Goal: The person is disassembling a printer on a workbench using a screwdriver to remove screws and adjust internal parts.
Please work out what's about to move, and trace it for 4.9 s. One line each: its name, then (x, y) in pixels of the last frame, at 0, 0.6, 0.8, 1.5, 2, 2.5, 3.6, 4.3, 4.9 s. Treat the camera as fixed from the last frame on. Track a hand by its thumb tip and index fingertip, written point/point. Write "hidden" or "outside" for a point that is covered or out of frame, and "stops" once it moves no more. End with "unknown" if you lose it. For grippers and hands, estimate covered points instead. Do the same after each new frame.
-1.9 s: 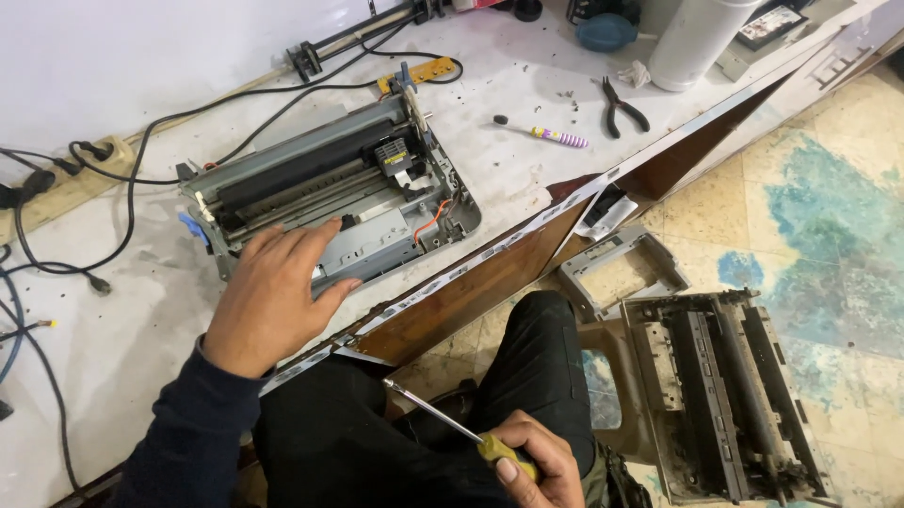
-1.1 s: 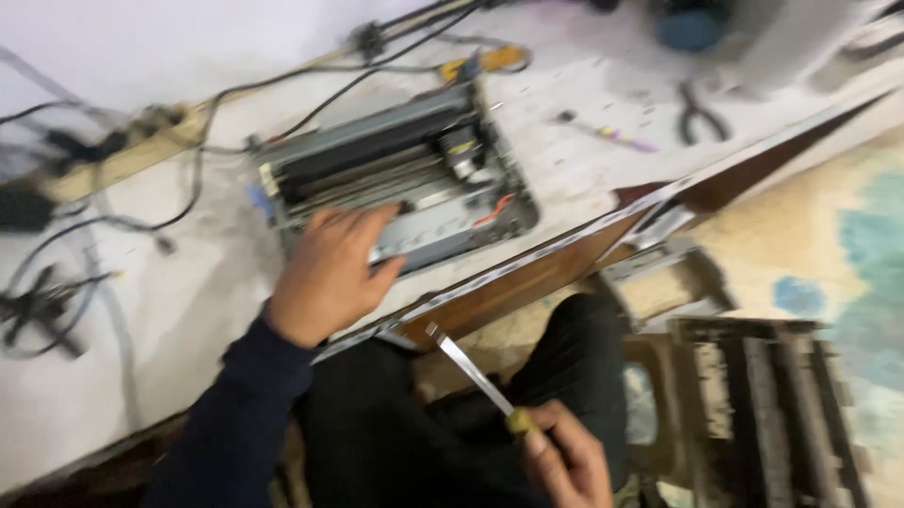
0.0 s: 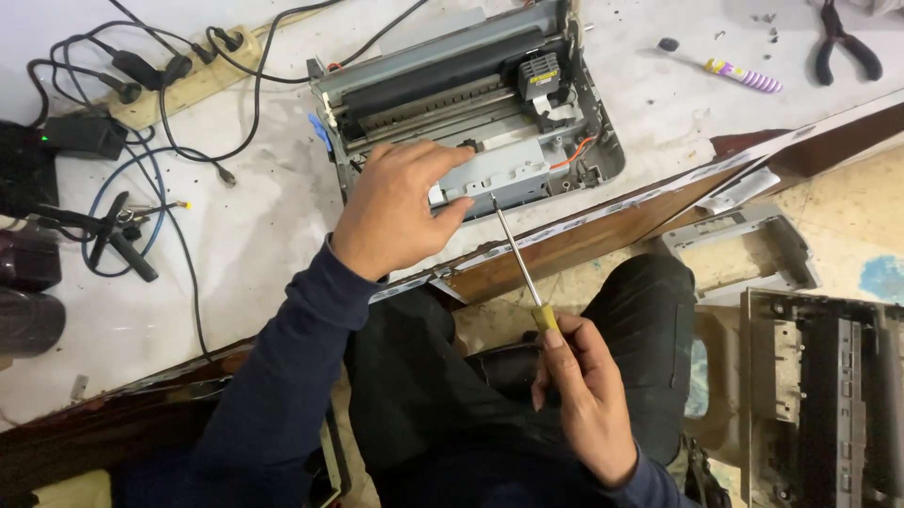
yellow-handled screwdriver: (544, 312) (518, 316) stops
right hand: (553, 338)/(537, 331) (529, 338)/(501, 332) (527, 340)/(504, 332) (532, 340)/(508, 337) (531, 340)/(504, 329) (544, 335)/(498, 327) (533, 323)/(498, 330) (541, 321)/(498, 323) (529, 328)/(522, 340)

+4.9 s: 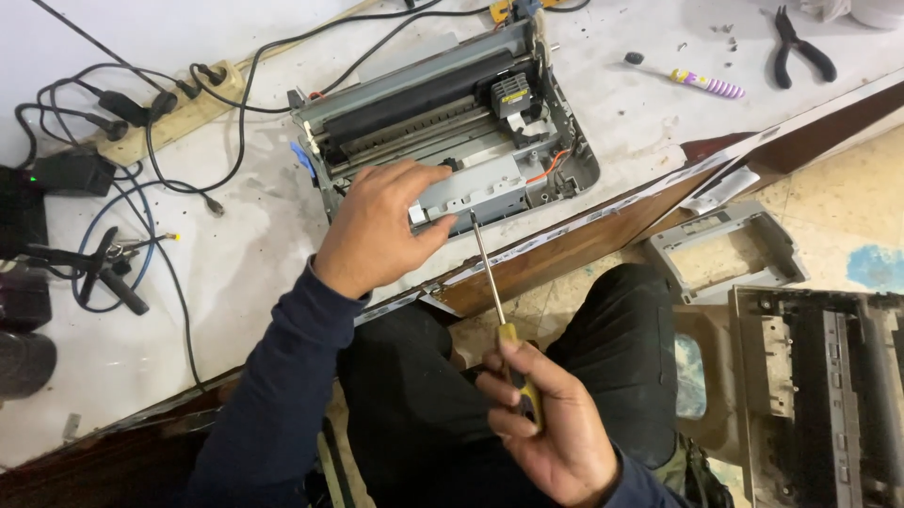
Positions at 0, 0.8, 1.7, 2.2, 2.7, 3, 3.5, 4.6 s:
right hand: (513, 339)/(507, 352) (512, 346)/(495, 348) (511, 335)/(486, 343) (515, 335)/(476, 334) (511, 338)/(507, 350) (516, 329)/(494, 353) (518, 333)/(504, 336) (529, 333)/(491, 328)

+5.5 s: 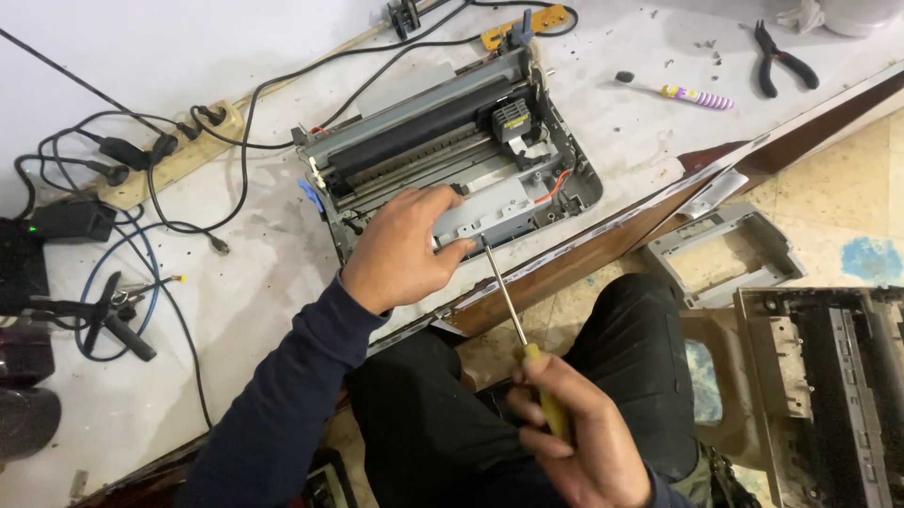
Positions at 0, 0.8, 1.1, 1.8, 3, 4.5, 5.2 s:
yellow-handled screwdriver: (527, 346) (524, 346) (523, 346) (530, 341) (530, 349) (582, 355) (575, 357)
left hand: (472, 243)/(457, 213) (469, 244)/(460, 200) (468, 244)/(459, 200) (470, 242)/(459, 198) (464, 261)/(439, 178) (416, 263)/(371, 232) (422, 262)/(401, 243)
right hand: (532, 361)/(518, 358) (532, 355)/(515, 358) (525, 356)/(525, 370) (541, 348)/(532, 362) (538, 362)/(509, 344) (571, 378)/(567, 351) (563, 378)/(563, 351)

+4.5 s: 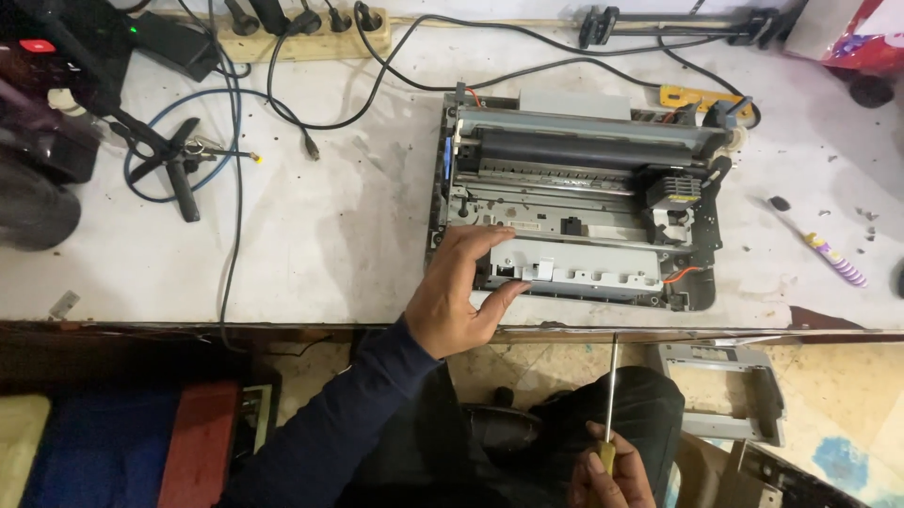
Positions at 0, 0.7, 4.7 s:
left hand: (526, 285)/(508, 237) (527, 285)/(532, 264) (531, 302)/(549, 281)
right hand: (589, 459)/(592, 428) (582, 455)/(588, 426) (611, 469)/(593, 421)

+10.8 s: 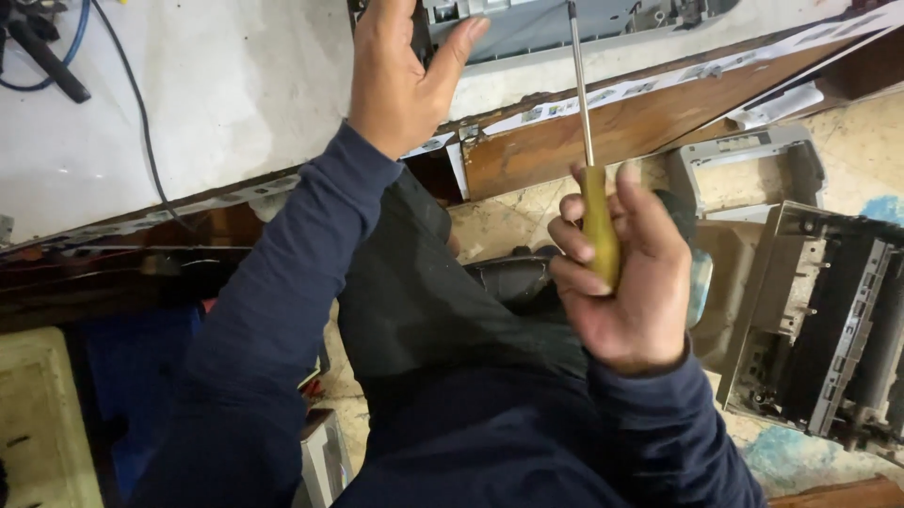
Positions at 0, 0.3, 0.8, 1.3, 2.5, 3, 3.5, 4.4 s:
yellow-handled screwdriver: (590, 167) (581, 164) (577, 195) outside outside outside outside hidden
right hand: (602, 184)/(577, 178) (596, 182)/(571, 158) (590, 206)/(560, 178) (888, 16)/(866, 48) outside outside outside outside

